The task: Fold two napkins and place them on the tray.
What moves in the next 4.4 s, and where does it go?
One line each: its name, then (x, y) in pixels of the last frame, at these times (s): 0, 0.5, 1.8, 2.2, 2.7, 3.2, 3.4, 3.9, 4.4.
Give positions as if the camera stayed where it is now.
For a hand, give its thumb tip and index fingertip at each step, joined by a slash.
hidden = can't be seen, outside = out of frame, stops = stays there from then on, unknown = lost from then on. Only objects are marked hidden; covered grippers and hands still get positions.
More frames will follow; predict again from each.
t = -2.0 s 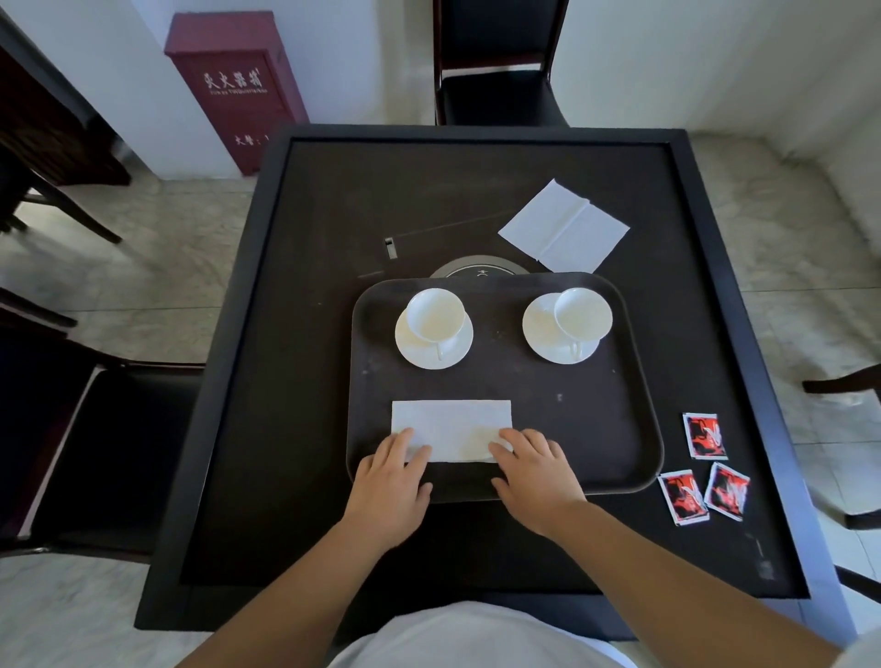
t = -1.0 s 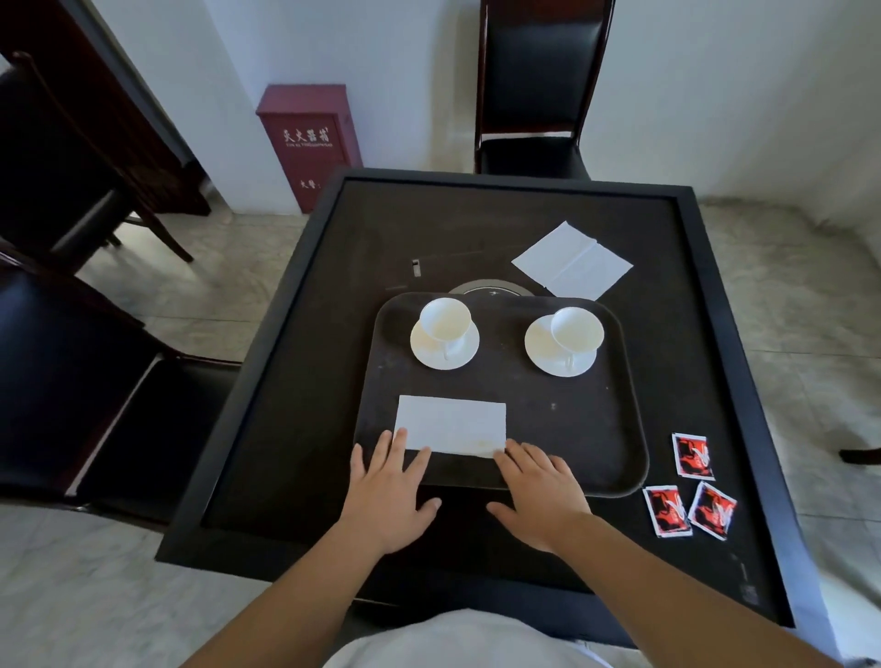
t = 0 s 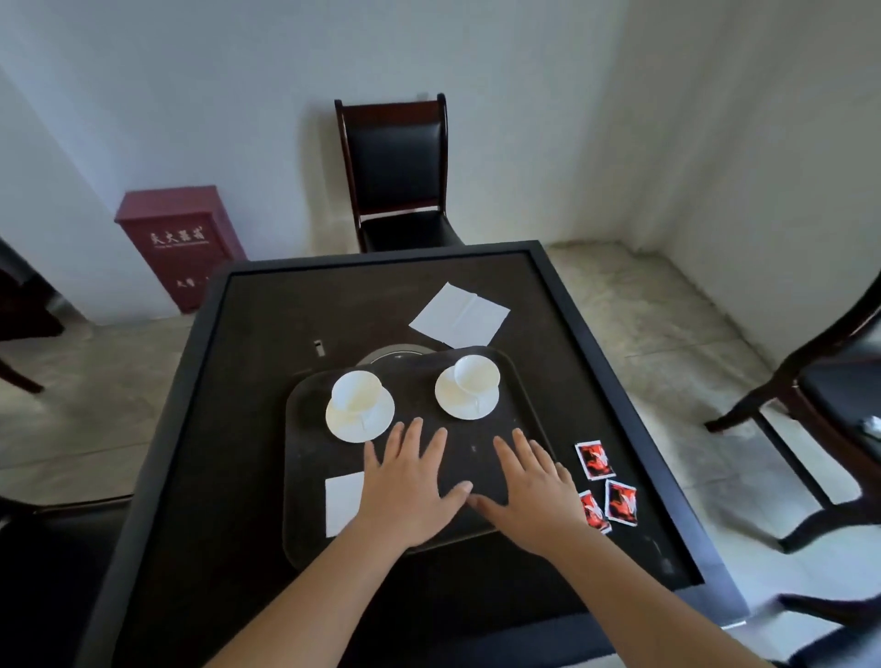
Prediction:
white paper napkin: (458, 317) (458, 317) (466, 316) (460, 324) (462, 324) (466, 327) (464, 333) (468, 334) (478, 308)
left hand: (469, 477)/(441, 422) (483, 376)/(464, 355) (447, 329)/(455, 311) (440, 313)/(442, 292) (446, 302)/(447, 300) (454, 323)/(450, 319) (448, 316)/(445, 309) (438, 323)/(443, 318) (449, 307)/(449, 306)
right hand: (468, 493)/(497, 431) (503, 386)/(509, 352) (483, 324)/(488, 322) (481, 306)/(488, 291) (483, 305)/(481, 291) (507, 323)/(491, 312) (489, 317)/(485, 310) (491, 319)/(491, 314) (504, 310)/(506, 311)

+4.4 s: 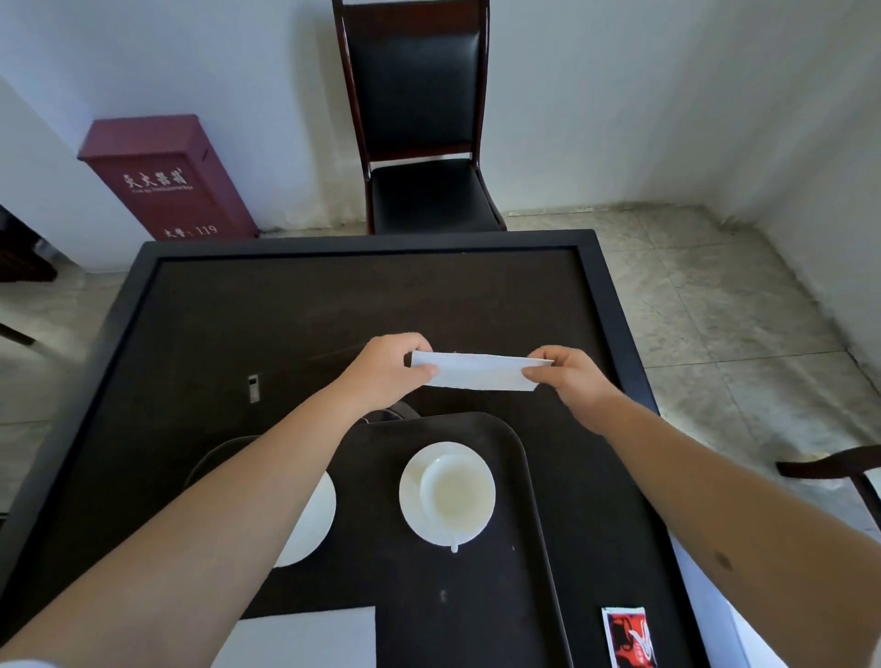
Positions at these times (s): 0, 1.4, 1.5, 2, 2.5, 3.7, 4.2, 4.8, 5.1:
white paper napkin: (478, 370) outside outside outside (291, 664) stops
left hand: (432, 366)/(431, 365) outside outside outside (216, 652)/(216, 659) outside outside outside outside
right hand: (522, 371)/(523, 378) outside outside (365, 645)/(365, 639) (367, 631)/(362, 636) outside outside outside outside

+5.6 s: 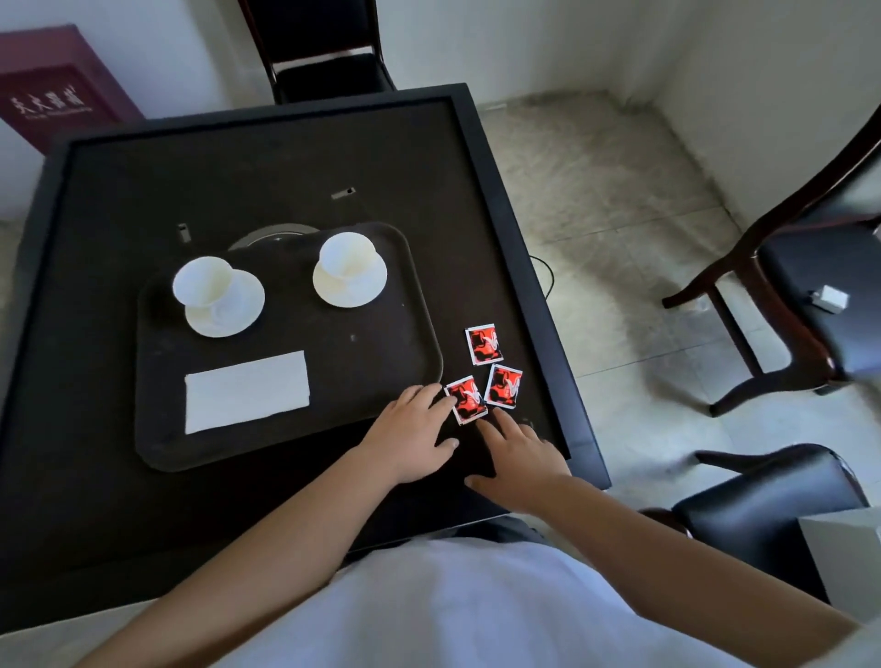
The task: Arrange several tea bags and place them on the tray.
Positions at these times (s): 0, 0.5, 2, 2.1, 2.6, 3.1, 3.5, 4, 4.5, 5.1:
red tea bag packet: (467, 399) (473, 400) (450, 404) (449, 404) (441, 407) (435, 409) hidden hidden hidden hidden
red tea bag packet: (504, 386) (504, 386) (504, 386) (504, 386) (500, 388) (469, 380) (446, 411) (444, 409) (443, 407) (437, 401)
left hand: (455, 438)/(451, 392) (463, 415)/(472, 373) (444, 405)/(448, 399) (442, 405)/(446, 400) (433, 408)/(436, 404) (429, 409)/(436, 400) (443, 413)/(451, 409) (442, 414)/(446, 402) (437, 402)/(442, 398) (433, 401)/(436, 396)
right hand: (463, 479)/(477, 417) (489, 477)/(484, 419) (469, 388)/(465, 396) (488, 374)/(486, 373) (502, 388)/(512, 373) (474, 375)/(480, 353) (446, 400)/(434, 392) (458, 395)/(455, 387) (457, 393)/(453, 388) (479, 351)/(479, 354)

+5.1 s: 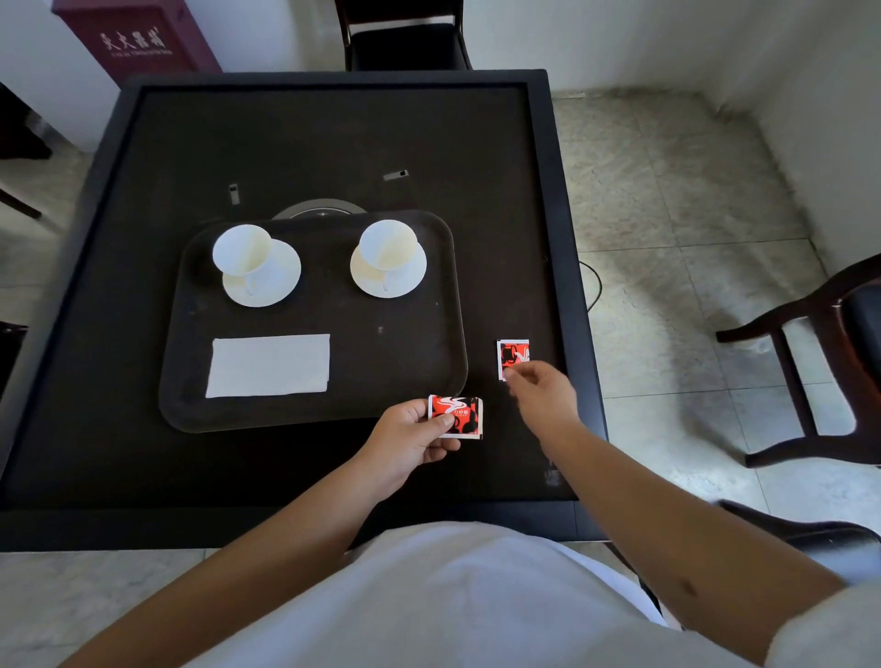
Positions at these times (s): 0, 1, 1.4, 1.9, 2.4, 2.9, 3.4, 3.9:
red tea bag packet: (513, 359) (476, 386) (457, 418) (454, 420) (440, 414) (395, 389) (388, 365) (394, 362)
left hand: (452, 415)/(455, 410) (449, 415)/(454, 409) (451, 415)/(458, 411) (448, 414)/(455, 410) (432, 410)/(440, 404) (386, 384)/(386, 375) (374, 364)/(373, 357) (382, 362)/(375, 356)
right hand: (509, 369)/(508, 371) (485, 374)/(485, 374) (461, 402)/(462, 403) (461, 404)/(461, 389) (449, 409)/(450, 405) (403, 384)/(406, 377) (398, 360)/(401, 354) (407, 358)/(409, 357)

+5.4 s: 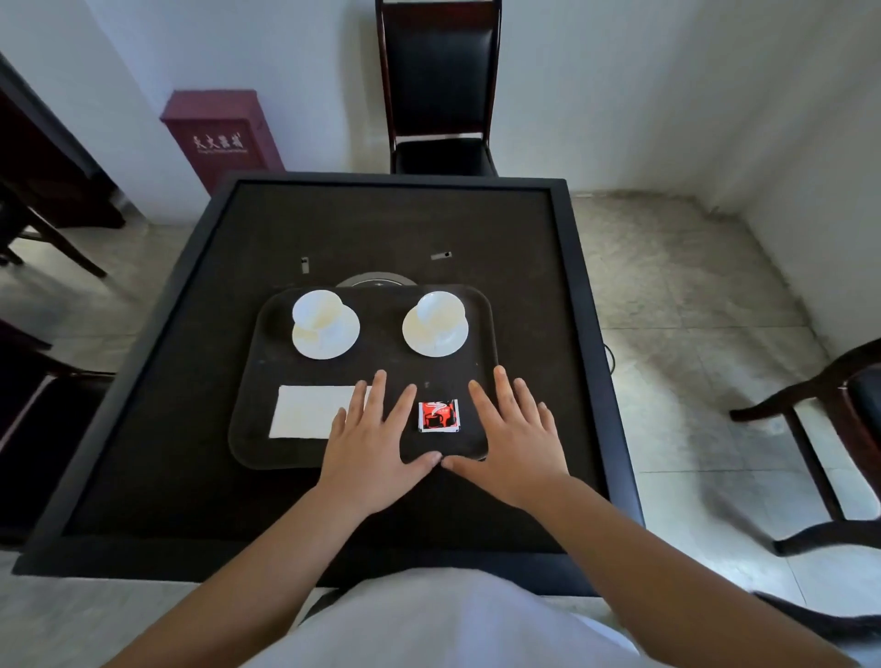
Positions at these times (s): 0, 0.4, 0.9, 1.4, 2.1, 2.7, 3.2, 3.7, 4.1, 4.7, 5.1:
left hand: (439, 448)/(410, 377) (436, 446)/(400, 377) (321, 392)/(295, 339) (295, 345)/(285, 302) (306, 317)/(305, 310) (303, 312)/(289, 294) (294, 321)/(298, 311) (302, 326)/(303, 305) (297, 313)/(282, 290) (398, 314)/(386, 293) (430, 321)/(417, 312)
right hand: (442, 453)/(473, 374) (437, 452)/(461, 373) (340, 407)/(363, 345) (308, 357)/(328, 310) (340, 318)/(339, 283) (346, 330)/(339, 294) (352, 324)/(347, 331) (341, 329)/(345, 314) (341, 319)/(353, 311) (406, 338)/(418, 304) (452, 319)/(453, 288)

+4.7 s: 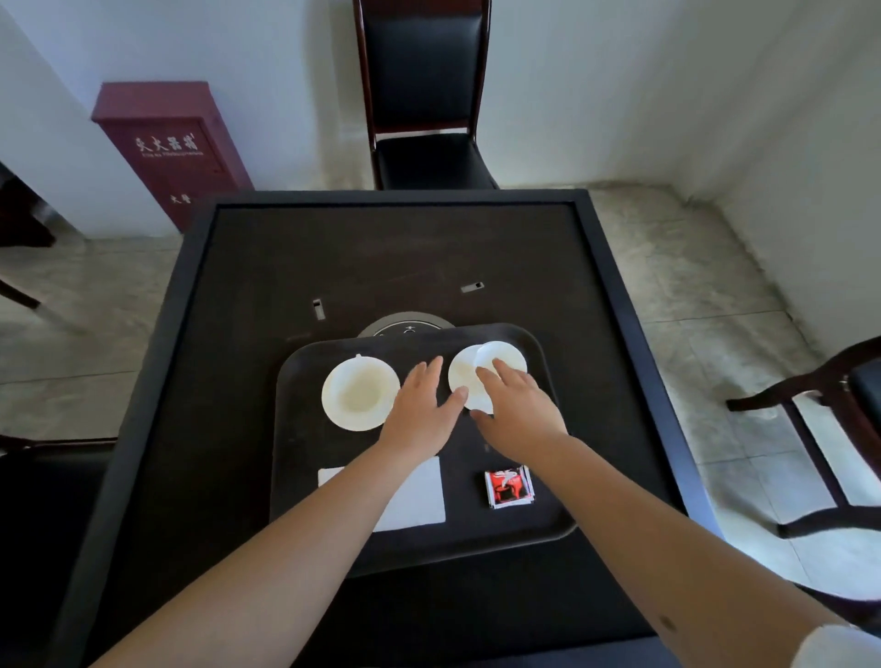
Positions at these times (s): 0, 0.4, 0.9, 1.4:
left hand: (464, 384)/(439, 353) (485, 378)/(464, 364) (474, 375)/(467, 365) (474, 370)/(460, 370)
right hand: (471, 409)/(478, 365) (510, 374)/(506, 336) (524, 358)/(519, 354) (517, 379)/(515, 362)

